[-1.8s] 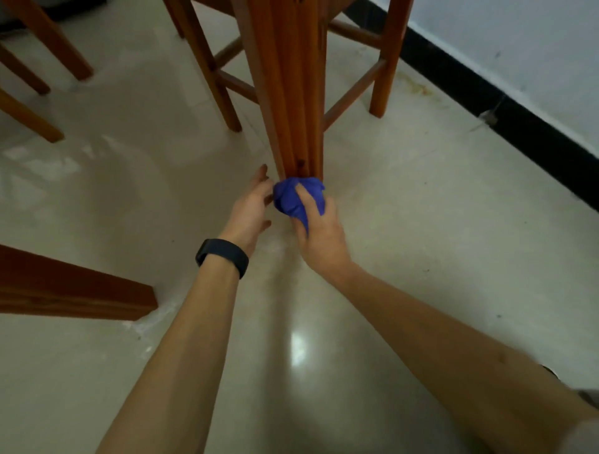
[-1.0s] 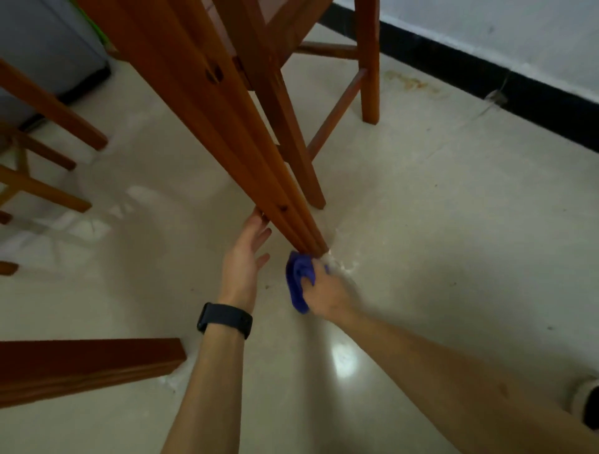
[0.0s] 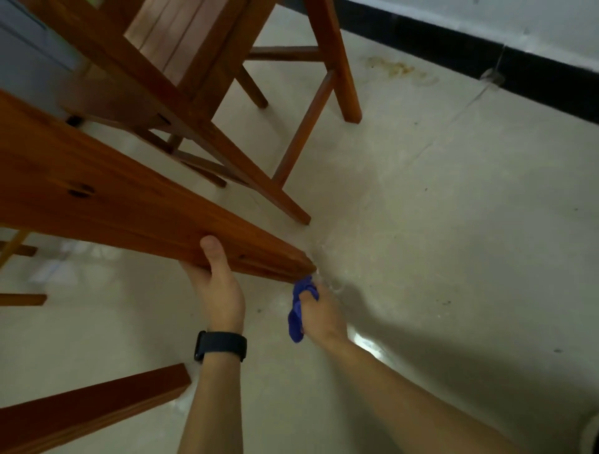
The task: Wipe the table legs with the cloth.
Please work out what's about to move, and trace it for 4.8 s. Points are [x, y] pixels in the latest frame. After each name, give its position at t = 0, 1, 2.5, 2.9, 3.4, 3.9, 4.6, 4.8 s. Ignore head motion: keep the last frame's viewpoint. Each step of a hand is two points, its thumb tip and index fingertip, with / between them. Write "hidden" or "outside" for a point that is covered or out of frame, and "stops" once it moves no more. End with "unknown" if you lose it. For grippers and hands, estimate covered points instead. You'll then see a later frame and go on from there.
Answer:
blue cleaning cloth: [299, 307] [303, 310] [316, 286] [279, 345] [244, 273] [307, 286] [204, 421] outside
left hand: [205, 237]/[173, 233] [209, 235]/[174, 233] [25, 233]/[102, 200] [72, 252]/[124, 221] outside/[52, 202] [25, 246]/[82, 208] [189, 403]/[195, 381] [127, 451]/[130, 425]
right hand: [306, 293]/[302, 295] [302, 294]/[300, 301] [306, 279]/[305, 252] [271, 335]/[272, 323] [262, 289]/[235, 269] [314, 296]/[303, 278] [197, 416]/[190, 382] outside/[126, 426]

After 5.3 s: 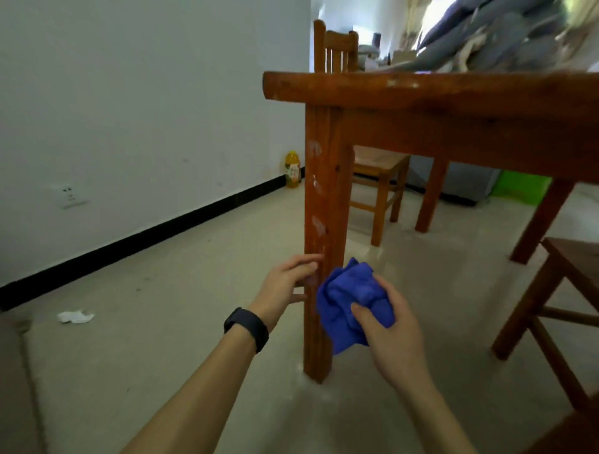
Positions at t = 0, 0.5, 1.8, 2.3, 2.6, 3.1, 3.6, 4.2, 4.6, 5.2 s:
blue cleaning cloth: [352, 302] [314, 163] [299, 263] [321, 243] [293, 258] [295, 243] [295, 329] [314, 340] [306, 329] [306, 393]
left hand: [317, 262]/[324, 255] [275, 214]/[303, 213] [271, 230]/[302, 236] [271, 251]/[300, 255] [273, 261]/[296, 264] [278, 258]/[299, 263] [298, 311]/[297, 319] [317, 351]/[312, 328] [312, 342]/[301, 323] [307, 395]/[303, 383]
right hand: [354, 298]/[367, 271] [321, 203]/[307, 174] [305, 271]/[294, 246] [328, 273]/[322, 243] [304, 272]/[300, 244] [307, 256]/[303, 234] [293, 333]/[302, 307] [346, 285]/[346, 281] [344, 304]/[335, 296] [305, 373]/[302, 376]

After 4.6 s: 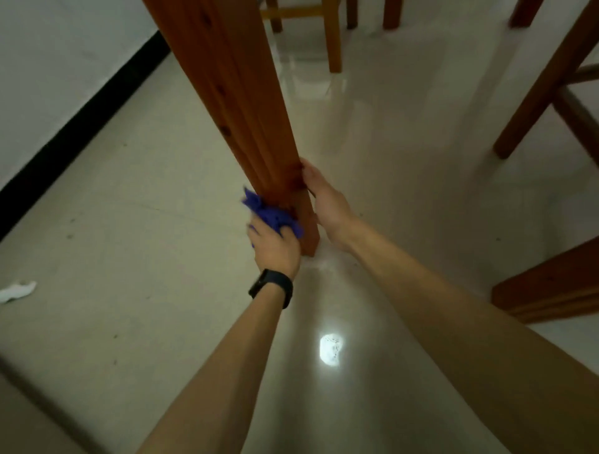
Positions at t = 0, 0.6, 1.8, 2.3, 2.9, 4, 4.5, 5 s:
blue cleaning cloth: [272, 215] [297, 280] [301, 169] [312, 196] [329, 234] [279, 240] [233, 197] [243, 150]
left hand: [284, 229]/[264, 210] [299, 284]/[292, 270] [238, 110]/[235, 108] [237, 115]/[229, 116] [282, 132]/[236, 119] [188, 134]/[232, 127] [246, 196]/[229, 180] [292, 175]/[223, 118]
right hand: [308, 168]/[294, 160] [290, 262]/[288, 264] [287, 173]/[312, 147] [303, 200]/[317, 170] [321, 240]/[344, 227] [283, 239]/[277, 230] [235, 174]/[223, 181] [244, 69]/[249, 35]

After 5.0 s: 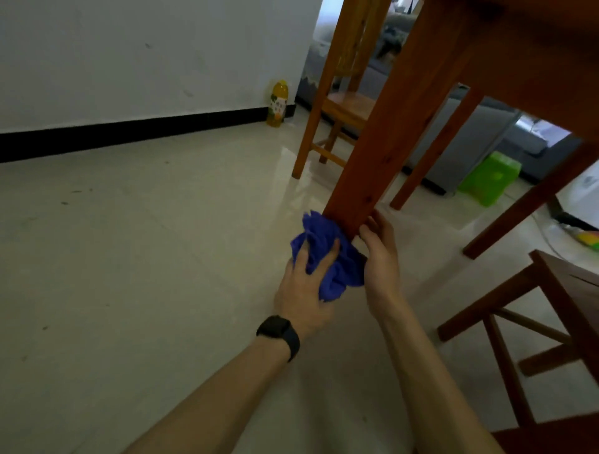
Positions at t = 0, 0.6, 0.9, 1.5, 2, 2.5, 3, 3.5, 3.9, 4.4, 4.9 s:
blue cleaning cloth: [328, 255] [319, 248] [315, 258] [299, 277] [347, 276] [345, 211] [420, 209] [294, 351] [293, 351] [294, 287] [387, 125]
left hand: [343, 284]/[337, 236] [332, 267]/[327, 226] [327, 276]/[320, 237] [302, 297]/[309, 260] [356, 281]/[359, 263] [301, 196]/[327, 210] [303, 212]/[325, 223] [304, 223]/[322, 223] [303, 223]/[325, 226] [304, 218]/[323, 227] [347, 70]/[359, 111]
right hand: [363, 222]/[369, 205] [351, 233]/[371, 206] [347, 234]/[370, 207] [340, 246]/[360, 223] [346, 253]/[344, 245] [330, 253]/[325, 214] [392, 223]/[409, 200] [300, 350]/[298, 344] [292, 357]/[290, 350] [291, 292]/[294, 276] [355, 141]/[346, 136]

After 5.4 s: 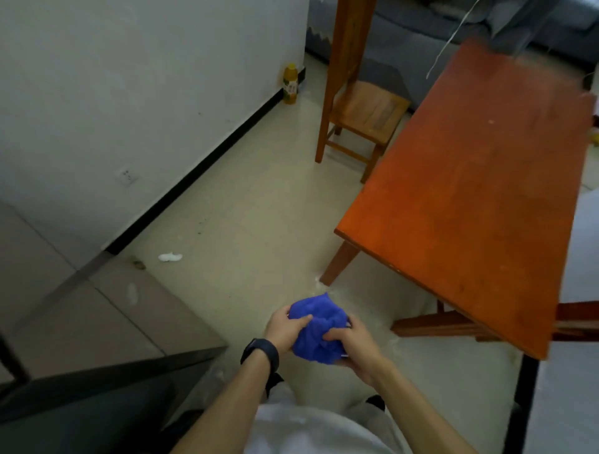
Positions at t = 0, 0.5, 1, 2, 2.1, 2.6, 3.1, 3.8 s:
blue cleaning cloth: [318, 328] [302, 282] [318, 208] [293, 177] [288, 175] [283, 196] [334, 219] [342, 229]
left hand: [310, 320]/[307, 312] [306, 272]/[301, 263] [314, 205]/[314, 198] [290, 178]/[298, 188] [291, 179]/[296, 185] [312, 191]/[311, 195] [355, 223]/[359, 233] [343, 244]/[351, 246]
right hand: [323, 341]/[327, 316] [293, 295]/[310, 260] [320, 209]/[326, 199] [288, 170]/[307, 184] [288, 173]/[305, 184] [285, 195]/[290, 210] [335, 220]/[340, 223] [343, 227]/[346, 228]

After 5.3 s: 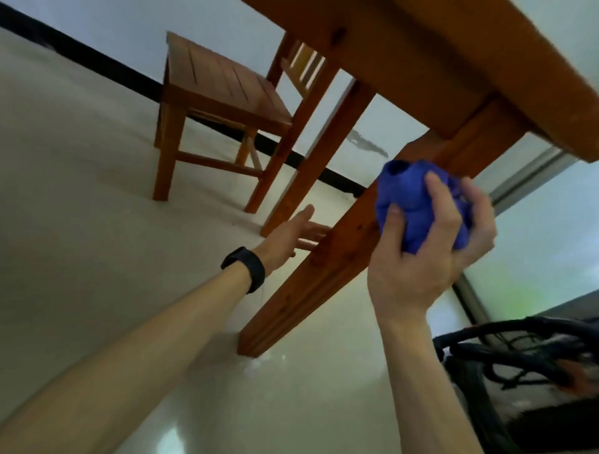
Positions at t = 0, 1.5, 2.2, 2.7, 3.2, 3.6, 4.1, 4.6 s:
blue cleaning cloth: [419, 206] [256, 359] [282, 337] [233, 341] [345, 223] [349, 190] [349, 216] [332, 238]
left hand: [313, 206]/[331, 230] [317, 278]/[318, 260] [317, 262]/[319, 256] [240, 325]/[258, 318] [356, 227]/[355, 204] [362, 185]/[352, 158] [356, 229]/[356, 197] [338, 251]/[338, 222]
right hand: [402, 200]/[435, 181] [266, 357]/[272, 361] [292, 341]/[300, 332] [243, 367]/[250, 340] [380, 247]/[393, 227] [377, 249]/[392, 227] [366, 259]/[392, 235] [347, 271]/[384, 252]

